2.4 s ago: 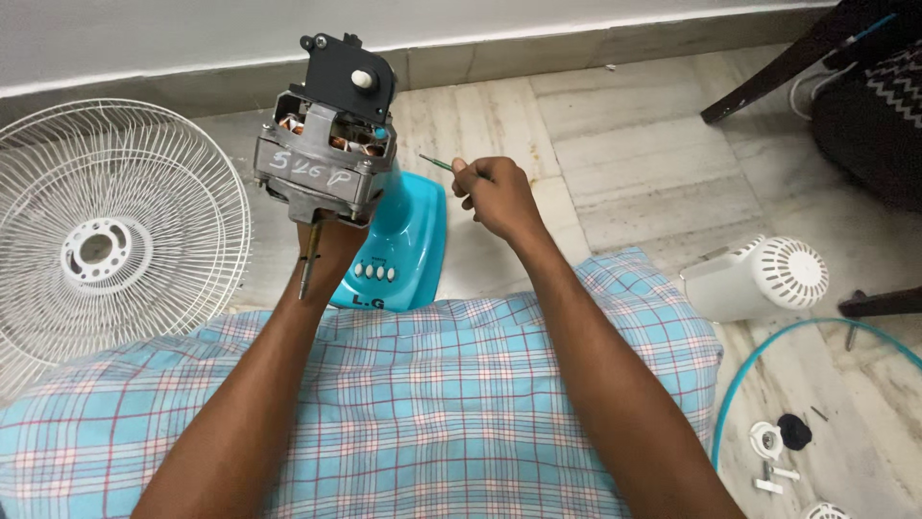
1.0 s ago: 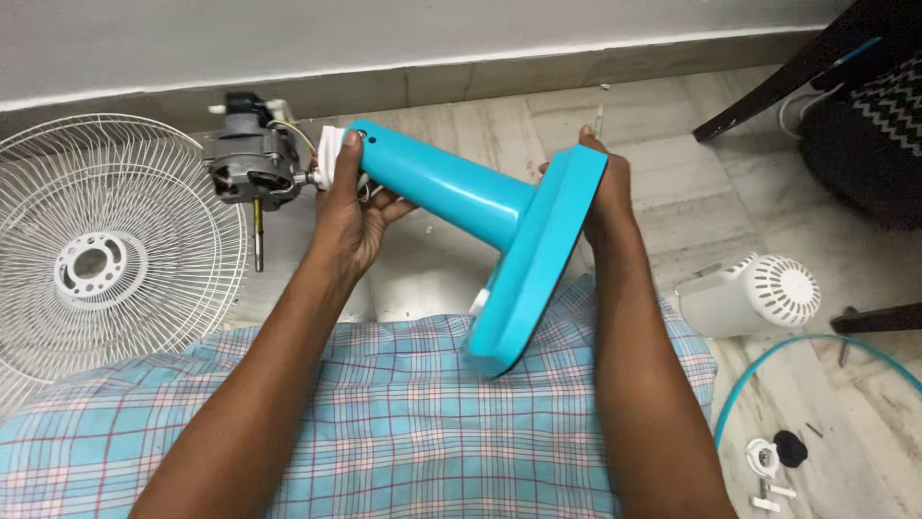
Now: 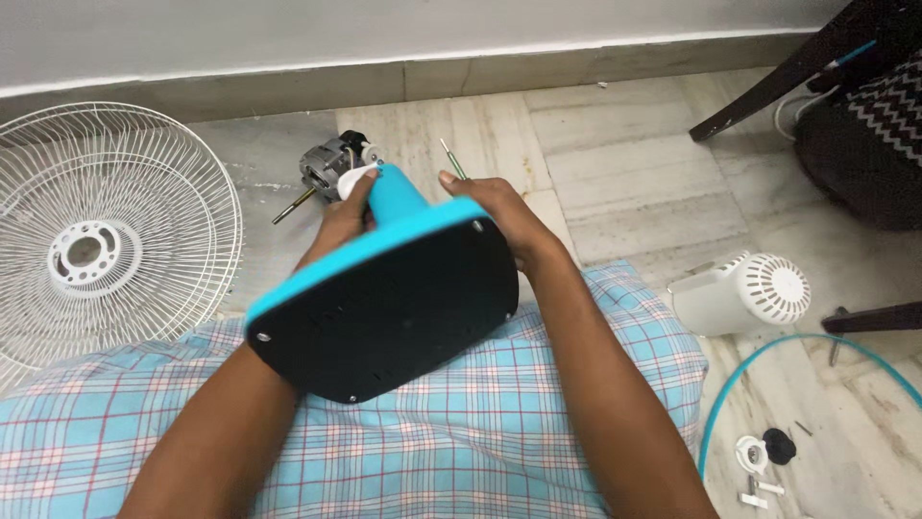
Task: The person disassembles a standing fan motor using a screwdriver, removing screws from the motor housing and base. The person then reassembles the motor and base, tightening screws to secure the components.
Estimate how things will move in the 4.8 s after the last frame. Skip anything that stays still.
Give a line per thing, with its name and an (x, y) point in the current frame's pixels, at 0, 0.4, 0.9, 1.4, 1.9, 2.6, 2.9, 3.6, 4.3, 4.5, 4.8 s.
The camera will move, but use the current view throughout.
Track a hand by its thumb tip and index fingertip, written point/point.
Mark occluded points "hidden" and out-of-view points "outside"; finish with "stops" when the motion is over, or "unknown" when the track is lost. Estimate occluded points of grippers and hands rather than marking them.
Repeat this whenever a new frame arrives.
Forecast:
turquoise fan stand with motor: (386, 267) (390, 285) (396, 304) (402, 307) (388, 330) (408, 323) (410, 341) (401, 348) (399, 342) stops
green screwdriver: (458, 169) (445, 197) (450, 212) hidden hidden (338, 409) (343, 421) (352, 412) (345, 421) (345, 423) (336, 395)
small silver screw: (262, 337) (262, 337) (262, 337) (262, 337) (262, 337) (262, 337) (262, 337) (262, 337) (306, 352) stops
left hand: (374, 180)/(378, 205) (376, 183)/(387, 217) (352, 193)/(352, 223) (295, 282)/(364, 276) (276, 298)/(345, 300) (283, 322)/(335, 307) (294, 337)/(325, 290) (282, 357)/(316, 311) (284, 352)/(312, 307) (286, 350)/(317, 304) (306, 353)/(317, 305)
right hand: (446, 179)/(448, 216) (409, 224)/(434, 223) (416, 239)/(432, 257) (475, 225)/(465, 245) (441, 287)/(432, 279) (314, 387)/(325, 389) (312, 395)/(325, 400) (327, 401)/(343, 412) (320, 403)/(327, 414) (317, 402)/(321, 413) (329, 399)/(338, 398)

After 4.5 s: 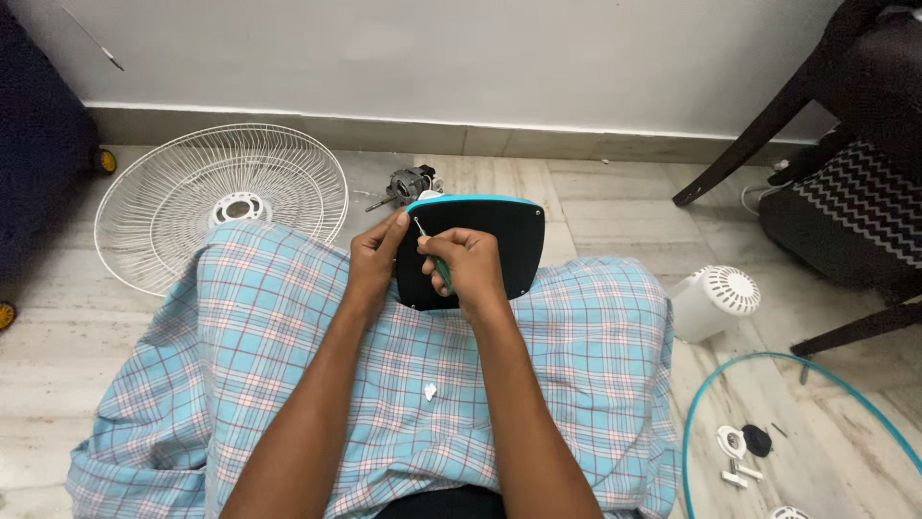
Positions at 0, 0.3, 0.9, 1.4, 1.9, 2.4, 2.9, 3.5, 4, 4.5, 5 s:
green screwdriver: (435, 255) (433, 237) (434, 243) (430, 234) (423, 230) (426, 245) (432, 234) stops
left hand: (403, 218)/(417, 208) (412, 225)/(417, 209) (411, 223)/(416, 209) (412, 224)/(416, 206) (418, 226)/(413, 198) (403, 231)/(417, 216) (411, 226)/(389, 183) (414, 226)/(409, 197) (414, 226)/(408, 201) stops
right hand: (423, 236)/(423, 247) (430, 236)/(432, 242) (423, 242)/(420, 221) (430, 230)/(426, 253) (421, 230)/(424, 251) (414, 246)/(419, 230) (424, 229)/(417, 221) (428, 237)/(422, 232) (434, 230)/(420, 266) (429, 237)/(429, 261) (441, 227)/(422, 254)

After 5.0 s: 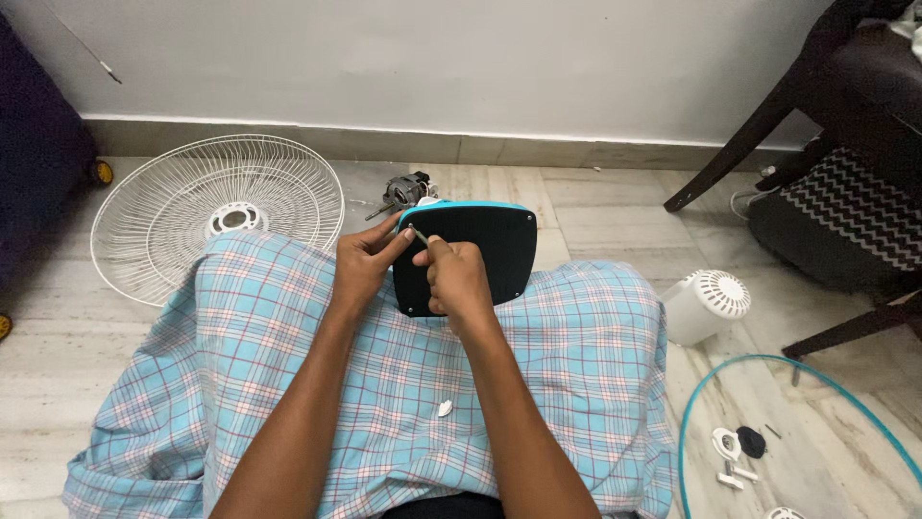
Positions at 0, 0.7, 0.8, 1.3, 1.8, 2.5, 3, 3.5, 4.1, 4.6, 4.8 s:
right hand: (436, 235)/(418, 262) (424, 243)/(425, 283) (431, 241)/(421, 276) (421, 249)/(425, 264) (430, 244)/(435, 272) (428, 239)/(430, 263) (434, 240)/(433, 254) (425, 246)/(430, 242) (424, 241)/(433, 272) (426, 241)/(431, 278) (425, 245)/(432, 267)

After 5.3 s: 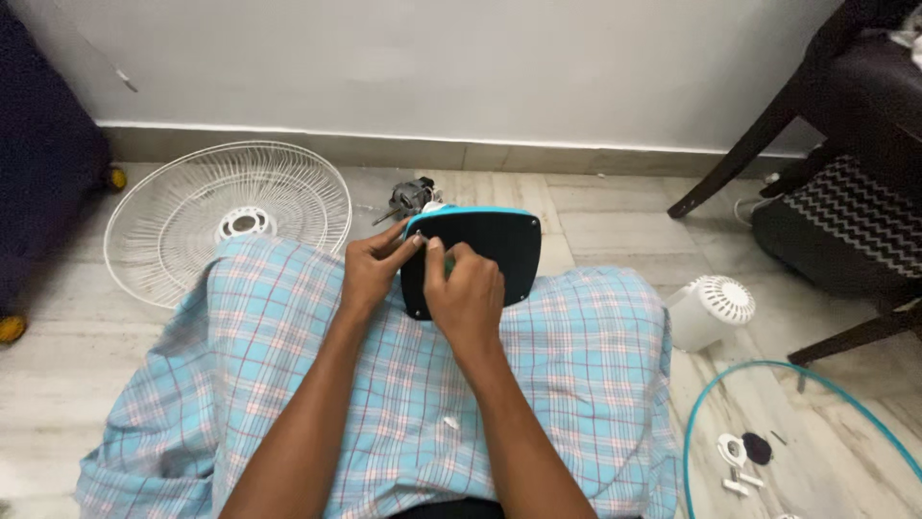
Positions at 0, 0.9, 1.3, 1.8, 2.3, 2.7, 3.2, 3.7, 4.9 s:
green screwdriver: (439, 252) (433, 244) (436, 251) (439, 246) (440, 249) (437, 250) (433, 243) (437, 254) (425, 229)
right hand: (432, 239)/(442, 263) (440, 241)/(444, 274) (431, 251)/(439, 256) (435, 242)/(442, 257) (432, 242)/(441, 260) (436, 253)/(442, 253) (438, 243)/(440, 268) (433, 256)/(439, 259) (417, 232)/(425, 236)

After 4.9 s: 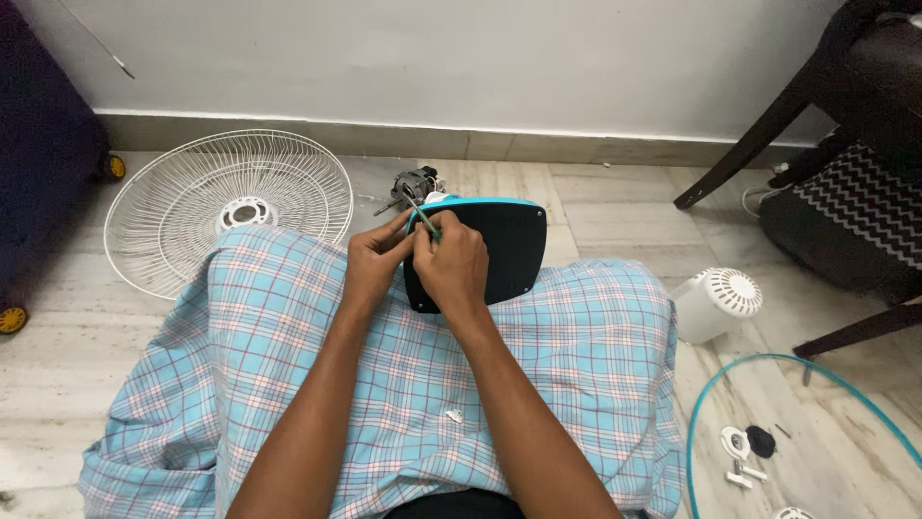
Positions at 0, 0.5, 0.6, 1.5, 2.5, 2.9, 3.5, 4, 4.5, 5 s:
turquoise fan stand with motor: (471, 235) (471, 236) (471, 235) (451, 230) (451, 230) (451, 230) (451, 230) (451, 230) (451, 230) (433, 227)
green screwdriver: (428, 223) (443, 231) (449, 227) (735, 321) (768, 445) (768, 439) (769, 459) (781, 462) (768, 343) (568, 199)
white plastic wing bolt: (739, 479) (739, 479) (739, 479) (739, 479) hidden hidden (749, 456) (770, 459) stops
white plastic peg knob: (755, 471) (755, 471) (755, 471) (755, 471) (755, 471) (755, 471) (755, 471) (765, 452) (771, 463) (771, 463)
left hand: (417, 235)/(413, 206) (421, 234)/(417, 205) (425, 232)/(415, 199) (704, 293)/(689, 304) (717, 427)/(705, 412) (721, 427)/(714, 414) (728, 422)/(722, 414) (716, 423)/(710, 411) (730, 376)/(720, 352) (542, 214)/(548, 187)
right hand: (419, 227)/(427, 231) (425, 229)/(433, 228) (426, 226)/(435, 224) (702, 306)/(705, 304) (753, 435)/(757, 435) (754, 430)/(759, 430) (731, 455)/(760, 467) (749, 456)/(777, 468) (769, 350)/(748, 341) (566, 205)/(558, 210)

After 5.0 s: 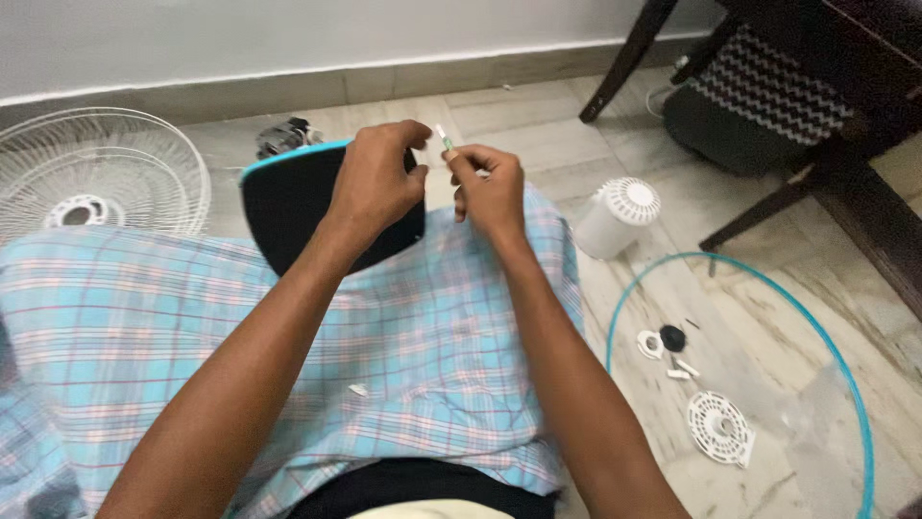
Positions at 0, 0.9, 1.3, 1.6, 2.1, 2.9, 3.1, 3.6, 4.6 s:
turquoise fan stand with motor: (320, 199) (333, 215) (359, 212) stops
green screwdriver: (449, 147) (425, 187) (444, 194) (451, 198) stops
left hand: (422, 169)/(424, 135) (398, 170)/(397, 141) (424, 190)/(431, 159) (430, 192)/(434, 163) (429, 199)/(431, 165) (427, 200)/(416, 159) stops
right hand: (448, 154)/(443, 162) (424, 192)/(422, 192) (442, 195)/(443, 197) (450, 202)/(452, 201) (450, 206)/(449, 206) (444, 203)/(453, 205) (445, 203)/(453, 202) (450, 203)/(454, 207) (452, 205)/(456, 224)

